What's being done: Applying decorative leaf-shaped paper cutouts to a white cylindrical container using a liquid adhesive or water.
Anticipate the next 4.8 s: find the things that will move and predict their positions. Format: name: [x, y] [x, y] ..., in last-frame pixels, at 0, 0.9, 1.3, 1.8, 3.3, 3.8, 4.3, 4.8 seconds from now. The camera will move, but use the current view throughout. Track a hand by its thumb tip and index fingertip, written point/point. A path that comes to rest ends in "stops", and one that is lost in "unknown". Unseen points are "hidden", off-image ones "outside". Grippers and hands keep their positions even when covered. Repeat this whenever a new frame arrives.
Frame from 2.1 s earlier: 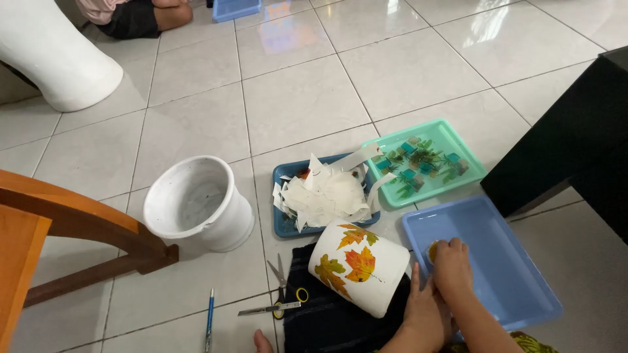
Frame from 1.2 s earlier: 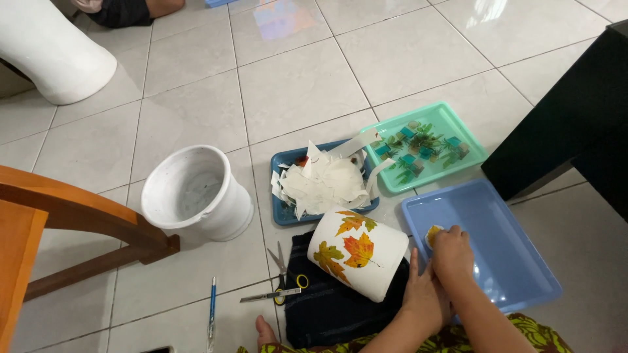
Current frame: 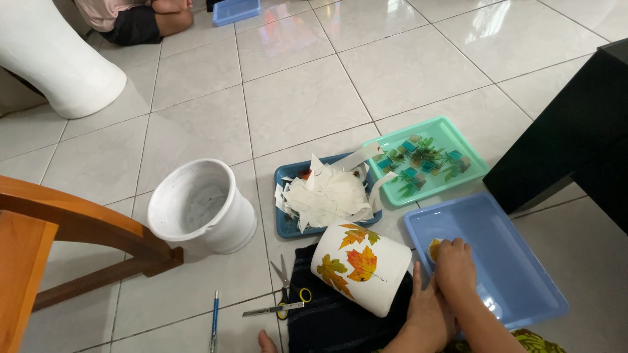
left hand: [464, 315]/[468, 277] [465, 314]/[466, 277] [465, 312]/[466, 276] [463, 313]/[466, 276] [464, 313]/[465, 277] [467, 315]/[465, 281] [467, 315]/[455, 279] [470, 313]/[450, 277]
right hand: [450, 259]/[446, 255] [451, 259]/[445, 261] [451, 258]/[445, 259] [451, 258]/[445, 255] [448, 256]/[443, 249] [444, 246]/[446, 253] [443, 250]/[445, 249] [438, 241]/[449, 247]

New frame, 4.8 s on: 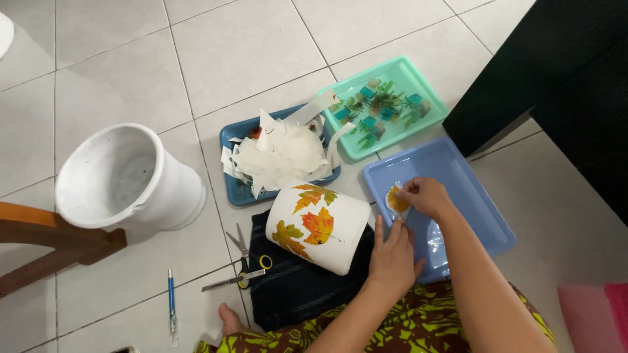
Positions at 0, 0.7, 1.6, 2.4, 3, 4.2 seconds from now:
yellow leaf cutout: [396, 200] [397, 199] [394, 198] [393, 198] [393, 196] [401, 180]
white leaf-shaped backing paper: [401, 216] hidden [400, 214] [400, 214] [400, 212] [424, 207]
right hand: [395, 192]/[406, 197] [405, 196]/[407, 198] [399, 197]/[402, 198] [394, 199]/[399, 200] [393, 196]/[398, 194] [403, 176]/[405, 177]

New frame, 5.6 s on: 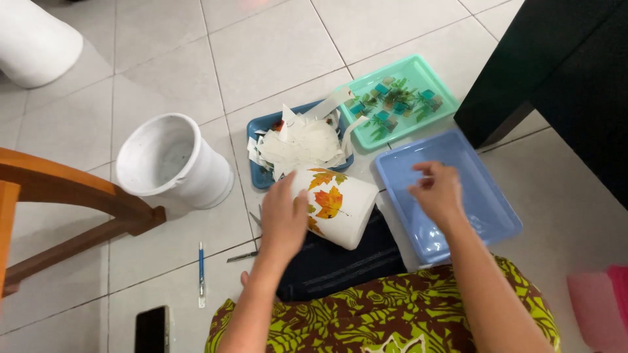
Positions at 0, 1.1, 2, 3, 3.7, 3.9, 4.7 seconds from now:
white cylindrical container with leaf decorations: [332, 207] [301, 229] [320, 225] [308, 228] stops
left hand: [305, 194]/[296, 172] [275, 186]/[278, 185] [274, 183]/[291, 188] [296, 194]/[292, 187] [291, 189]/[286, 188] [297, 200]/[285, 190] [301, 196]/[291, 186]
right hand: [410, 192]/[415, 170] [335, 276]/[338, 243] [363, 261]/[355, 234] [307, 265]/[310, 215] [349, 215]/[347, 194] [349, 218]/[342, 204] [338, 229]/[334, 213]

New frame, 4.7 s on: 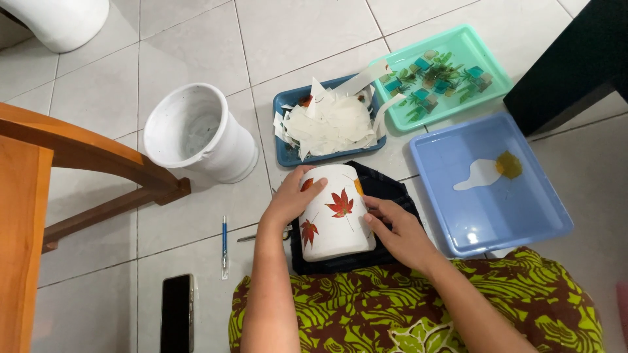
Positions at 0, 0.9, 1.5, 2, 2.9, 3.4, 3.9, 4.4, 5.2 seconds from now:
white cylindrical container with leaf decorations: [336, 212] [337, 213] [357, 221] [361, 222] [339, 216] [335, 216] [336, 214] [352, 209] [367, 202]
left hand: [328, 179]/[317, 167] [320, 120]/[321, 127] [355, 146]/[367, 120] [366, 128]/[371, 127] [344, 117]/[349, 101] [264, 184]/[268, 176] [306, 166]/[315, 168] [315, 171]/[315, 168] [268, 225]/[271, 222]
right hand: [366, 216]/[362, 199] [371, 206]/[362, 197] [371, 205]/[363, 198] [373, 204]/[360, 199] [369, 211]/[361, 206] [390, 203]/[384, 194] [372, 264]/[379, 248] [380, 248]/[388, 222] [431, 224]/[415, 194]

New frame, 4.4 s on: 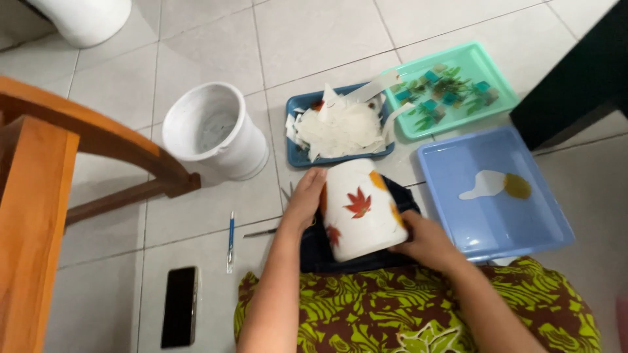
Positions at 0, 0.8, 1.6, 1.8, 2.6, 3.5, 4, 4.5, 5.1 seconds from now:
white cylindrical container with leaf decorations: [362, 209] [377, 203] [385, 217] [367, 202] [379, 206] stops
metal craft knife: [261, 233] [270, 234] [386, 190] [398, 175] [443, 177] [432, 209] [431, 210] [430, 209] [435, 208]
left hand: [329, 168]/[328, 167] [277, 221]/[280, 218] [379, 201]/[399, 191] [402, 202]/[418, 197] [359, 180]/[359, 160] [376, 211]/[373, 193] [377, 211]/[374, 198] [387, 218]/[379, 208] [388, 217]/[381, 209]
right hand: [389, 248]/[397, 223] [440, 227]/[424, 197] [431, 197]/[412, 191] [421, 207]/[415, 195] [449, 190]/[436, 195] [443, 218]/[437, 221] [440, 219]/[435, 223] [436, 217]/[432, 222] [442, 215]/[439, 221]

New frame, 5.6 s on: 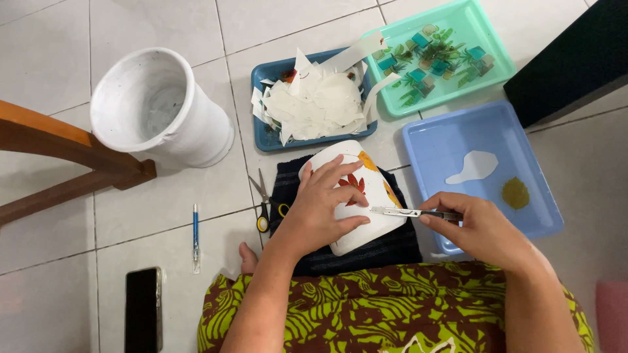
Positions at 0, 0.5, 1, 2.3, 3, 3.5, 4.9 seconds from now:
white cylindrical container with leaf decorations: [359, 200] [362, 201] [363, 201] [353, 203] [350, 203] [353, 202] [345, 204]
red maple leaf cutout: [354, 185] [359, 185] [357, 187] [351, 193] [351, 184] [351, 178] [463, 149]
metal craft knife: [416, 213] [421, 210] [436, 189] hidden hidden hidden [426, 233]
left hand: [367, 219]/[360, 214] [376, 213]/[369, 216] [361, 194]/[359, 203] [368, 198]/[362, 198] [346, 187]/[348, 181] [346, 189]/[349, 165] [315, 169]/[317, 155]
right hand: [423, 219]/[419, 223] [431, 214]/[425, 220] [446, 198]/[438, 198] [359, 207]/[356, 193] [360, 193]/[362, 190] [366, 181]/[366, 180] [458, 183]/[460, 154]

